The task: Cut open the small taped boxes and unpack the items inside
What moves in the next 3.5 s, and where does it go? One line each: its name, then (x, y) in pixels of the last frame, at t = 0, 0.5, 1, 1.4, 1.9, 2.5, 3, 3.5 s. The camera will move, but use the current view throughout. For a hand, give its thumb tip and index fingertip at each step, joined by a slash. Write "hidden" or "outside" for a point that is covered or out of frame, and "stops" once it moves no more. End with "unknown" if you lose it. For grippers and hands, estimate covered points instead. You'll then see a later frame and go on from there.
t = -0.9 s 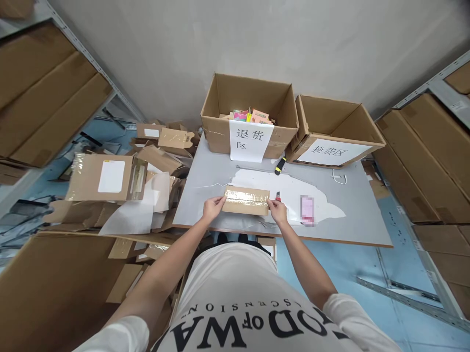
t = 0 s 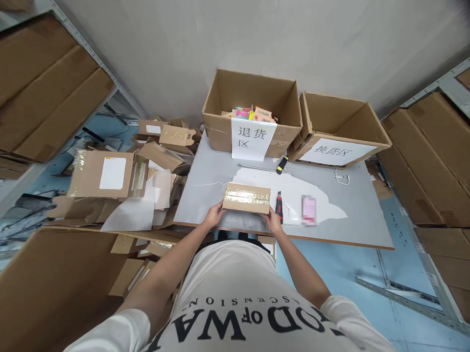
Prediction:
red and black utility knife: (279, 205) (279, 205) (280, 205) (279, 202) (257, 181) (227, 193) (225, 188) (236, 189)
left hand: (228, 210)/(228, 202) (228, 210)/(230, 203) (225, 214)/(223, 193) (237, 223)/(245, 207) stops
right hand: (264, 216)/(263, 205) (264, 215)/(263, 205) (279, 210)/(282, 204) (276, 212)/(280, 207) (266, 192)/(265, 177) (252, 199)/(240, 192) (247, 197)/(236, 190) (254, 196)/(244, 193)

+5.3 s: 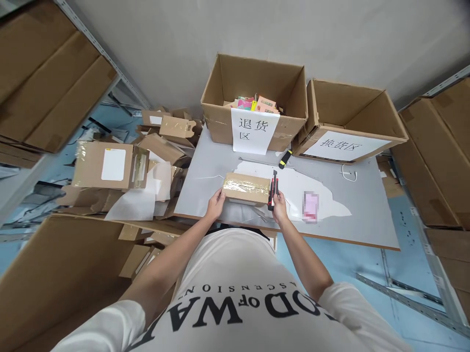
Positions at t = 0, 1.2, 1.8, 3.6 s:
red and black utility knife: hidden (271, 193) (268, 187) (285, 198)
left hand: (223, 193)/(224, 187) (245, 201)/(240, 174) (245, 200)/(240, 175) (241, 190)/(236, 172)

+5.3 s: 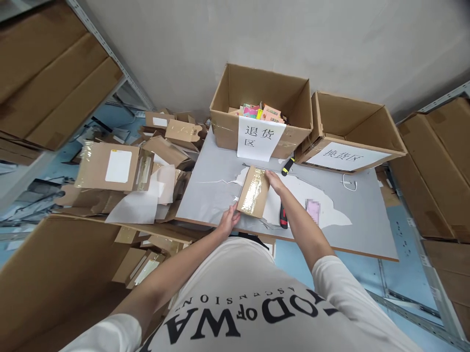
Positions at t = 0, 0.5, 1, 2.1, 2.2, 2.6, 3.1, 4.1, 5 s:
red and black utility knife: (283, 215) (283, 215) (283, 215) (283, 215) (283, 215) (288, 208) (287, 203) (285, 210) (284, 211)
right hand: (265, 171)/(262, 172) (266, 182)/(271, 177) (263, 198)/(257, 194) (254, 181)/(254, 178) (256, 181)/(257, 177) (282, 210)/(289, 205) (282, 213)/(285, 204) (283, 215)/(282, 205) unknown

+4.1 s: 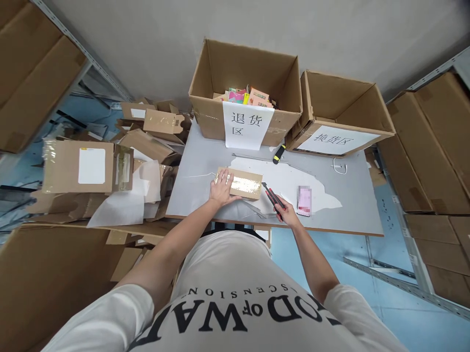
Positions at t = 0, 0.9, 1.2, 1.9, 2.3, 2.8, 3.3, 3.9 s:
red and black utility knife: (275, 200) (276, 201) (276, 201) (274, 193) (271, 211) stops
left hand: (241, 195)/(233, 174) (240, 196)/(231, 174) (236, 198)/(234, 180) (235, 212)/(238, 190) (238, 215)/(239, 190) (238, 216)/(238, 189) (238, 217)/(239, 189) (233, 205)/(237, 188)

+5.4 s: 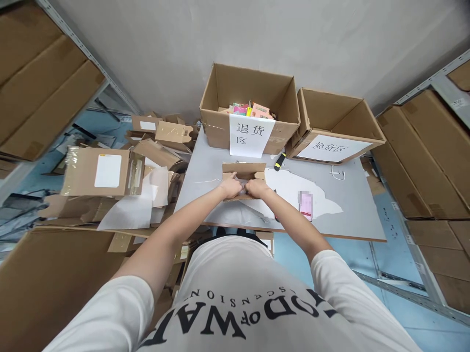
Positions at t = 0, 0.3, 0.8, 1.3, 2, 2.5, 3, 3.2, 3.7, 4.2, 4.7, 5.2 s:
white foam wrapping sheet: (243, 187) (243, 187) (243, 187) (243, 187) (238, 185) (235, 185) (236, 183) (237, 182) (249, 175) (243, 199) (239, 195) (204, 180)
peach pack of colored crayons: hidden hidden hidden hidden hidden hidden hidden (244, 191) (257, 181) (250, 189) (250, 181) (253, 188)
left hand: (238, 193)/(239, 194) (239, 196)/(237, 188) (237, 205)/(224, 177) (237, 206)/(223, 176) (237, 205)/(223, 178) (238, 204)/(223, 177) (238, 204)/(223, 178) (238, 203)/(223, 178) (237, 196)/(222, 173) (245, 189)/(243, 181) (235, 186)/(235, 187) (185, 178)/(187, 180)
right hand: (250, 193)/(248, 192) (243, 190)/(250, 185) (252, 199)/(266, 176) (256, 190)/(265, 175) unknown

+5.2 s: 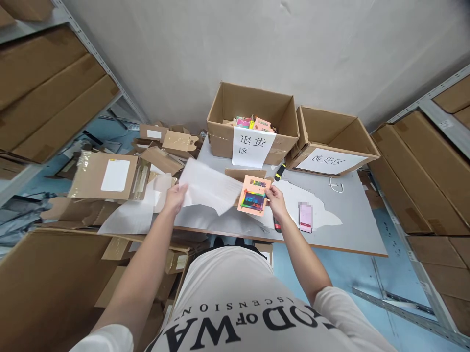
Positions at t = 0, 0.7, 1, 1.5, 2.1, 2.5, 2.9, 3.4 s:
white foam wrapping sheet: (208, 187) (194, 200) (193, 204) stops
peach pack of colored crayons: (254, 196) (260, 197) (257, 198) (254, 201) (247, 201) (251, 199) (244, 192) (244, 195)
left hand: (189, 185)/(190, 186) (195, 198)/(182, 189) (255, 210)/(253, 193) (252, 207)/(251, 193) (242, 206)/(244, 199) (241, 203)/(237, 193) (250, 210)/(251, 200) (237, 202)/(241, 198)
right hand: (265, 189)/(263, 189) (272, 192)/(270, 192) (268, 193)/(266, 192) (266, 194)/(251, 192) (255, 207)/(251, 200) (260, 206)/(257, 198) (245, 213)/(244, 202) (257, 208)/(253, 202)

